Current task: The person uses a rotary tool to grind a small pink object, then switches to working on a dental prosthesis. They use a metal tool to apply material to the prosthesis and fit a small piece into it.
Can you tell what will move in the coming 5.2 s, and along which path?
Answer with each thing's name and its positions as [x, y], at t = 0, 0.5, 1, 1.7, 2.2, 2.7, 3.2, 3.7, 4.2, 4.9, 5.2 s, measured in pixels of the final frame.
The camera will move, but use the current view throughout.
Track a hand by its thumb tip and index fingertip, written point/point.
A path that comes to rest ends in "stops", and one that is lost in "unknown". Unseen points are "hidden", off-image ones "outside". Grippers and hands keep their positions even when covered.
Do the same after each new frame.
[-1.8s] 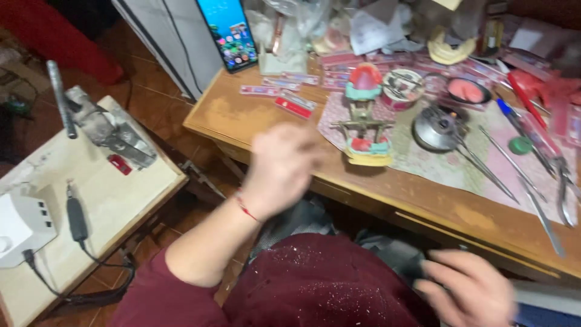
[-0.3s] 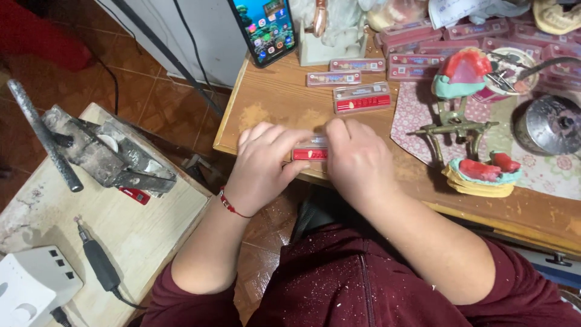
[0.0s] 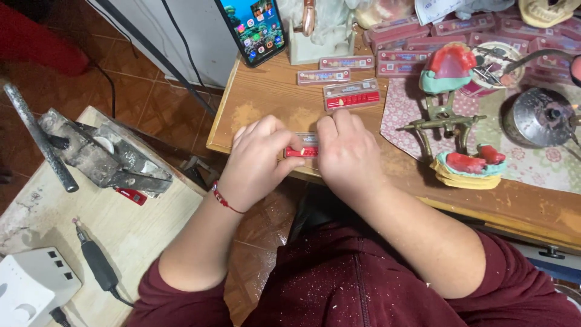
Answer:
small clear tooth case with red insert: [307, 148] [312, 149] [314, 151] [324, 185] outside hidden hidden hidden hidden hidden hidden
small ivory denture tooth: [302, 152] hidden hidden [267, 222] [298, 248] [334, 278] [376, 313] hidden hidden hidden hidden
dark rotary handpiece with pink grinding bit: [97, 262] [97, 262] [97, 262] [97, 262] [97, 262] [97, 262] [97, 262] [97, 262] [100, 279] [204, 240] [228, 250]
left hand: [302, 163]/[296, 145] [303, 160]/[299, 151] [304, 166]/[296, 158] [269, 222]/[262, 224] unknown
right hand: [321, 146]/[320, 129] [327, 140]/[324, 126] [318, 145]/[321, 132] [350, 209]/[338, 191] outside [498, 316]/[485, 298] [373, 297]/[368, 297] [236, 263]/[233, 258] [157, 275]/[159, 272] [176, 252]/[175, 229] [200, 249]/[211, 257]

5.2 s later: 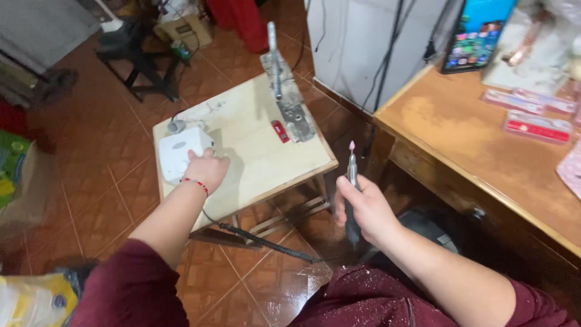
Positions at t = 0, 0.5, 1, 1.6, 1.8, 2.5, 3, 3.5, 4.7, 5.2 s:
small ivory denture tooth: hidden [336, 209] [334, 205] [301, 214] [303, 215] [311, 214] [314, 214] [314, 215] [317, 218] [317, 219]
dark rotary handpiece with pink grinding bit: [352, 200] [359, 206] [361, 208] [330, 217] [329, 218] [333, 219] [335, 217] [336, 217] [337, 221] [340, 221]
left hand: [218, 171]/[220, 168] [336, 215]/[330, 210] [334, 209]/[327, 205] [304, 216]/[296, 210] [305, 219]/[297, 212] [310, 217]/[307, 213] [313, 217]/[308, 212] [313, 217]/[310, 214] [315, 220]/[310, 218] [315, 221]/[310, 219]
right hand: [339, 183]/[341, 196] [339, 206]/[339, 214] [338, 203]/[341, 210] [311, 224]/[320, 217] [307, 227]/[319, 222] [313, 225]/[327, 223] [314, 225]/[335, 221] [316, 225]/[337, 220] [317, 227]/[334, 226] [319, 229]/[341, 225]

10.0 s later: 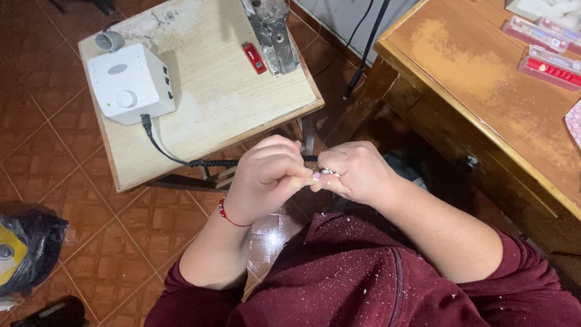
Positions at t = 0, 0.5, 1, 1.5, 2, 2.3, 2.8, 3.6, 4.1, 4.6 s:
small ivory denture tooth: [312, 178] [315, 177] [315, 177] [312, 169] [314, 164] stops
dark rotary handpiece with pink grinding bit: [330, 172] [333, 171] [332, 173] [337, 167] [345, 158] [341, 159] [349, 162] [353, 159] [334, 168] [336, 167]
left hand: [311, 177]/[307, 176] [312, 178]/[309, 176] [312, 178]/[309, 176] [309, 173]/[307, 172] [315, 172]/[312, 159] [314, 171]/[312, 160] [315, 171]/[312, 162] [320, 170]/[322, 158] [314, 168]/[315, 161] [316, 169]/[317, 160]
right hand: [311, 186]/[333, 175] [313, 183]/[327, 174] [311, 186]/[328, 177] [317, 175]/[329, 172] [321, 164]/[319, 168] [323, 164]/[319, 165] [320, 165]/[322, 169] [324, 166]/[334, 169] [312, 180]/[329, 170] [313, 176]/[331, 170]

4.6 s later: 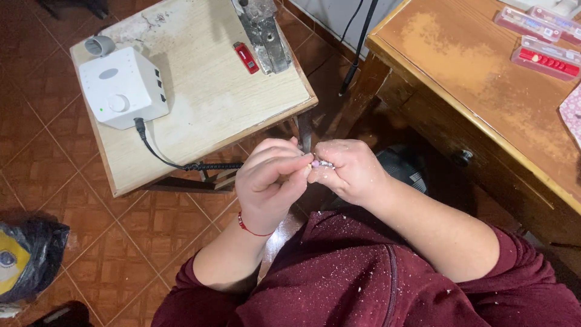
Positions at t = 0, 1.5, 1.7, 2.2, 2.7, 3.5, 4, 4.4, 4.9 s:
small ivory denture tooth: [310, 165] [311, 166] [311, 166] [312, 167] [313, 166] [315, 159] [314, 163] [315, 165] [318, 156]
dark rotary handpiece with pink grinding bit: [330, 165] [329, 165] [329, 167] [330, 166] [331, 164] [345, 153] [348, 159] [349, 160] [349, 154]
right hand: [306, 175]/[325, 168] [306, 173]/[326, 169] [306, 173]/[325, 170] [308, 173]/[327, 167] [309, 174]/[331, 165] [320, 155]/[320, 164] [322, 161]/[318, 170] [322, 167]/[318, 170] [322, 158]/[320, 161]

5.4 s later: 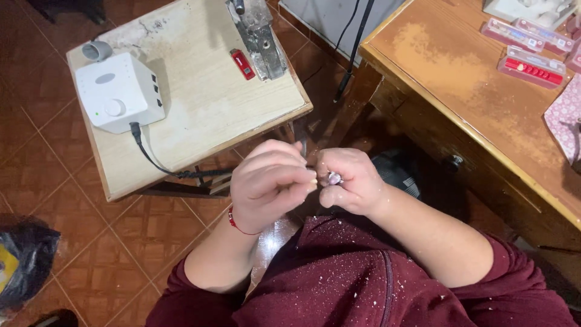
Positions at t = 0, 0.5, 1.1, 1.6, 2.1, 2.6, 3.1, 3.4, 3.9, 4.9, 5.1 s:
small ivory denture tooth: [314, 182] [328, 194] [329, 195] [331, 197] [332, 198] [329, 200] [319, 177] [319, 174] [318, 175] [307, 188] [307, 189]
dark rotary handpiece with pink grinding bit: [333, 178] [334, 182] [335, 185] [335, 187] [335, 186] [337, 187] [350, 171] [350, 166] [347, 168] [331, 183] [330, 182]
left hand: [316, 182]/[310, 174] [328, 200]/[323, 188] [330, 203]/[323, 190] [327, 204]/[323, 193] [328, 207]/[327, 195] [327, 205]/[323, 194] [318, 185]/[312, 176] [316, 183]/[312, 173] [318, 184]/[316, 177] [313, 196]/[304, 186] [312, 197]/[302, 186]
right hand: [321, 194]/[325, 179] [322, 210]/[323, 183] [322, 208]/[317, 181] [322, 211]/[314, 182] [323, 212]/[314, 186] [323, 206]/[325, 186] [328, 173]/[329, 172] [324, 172]/[322, 173] [324, 174]/[323, 174] [309, 206]/[325, 185] [307, 202]/[322, 185]

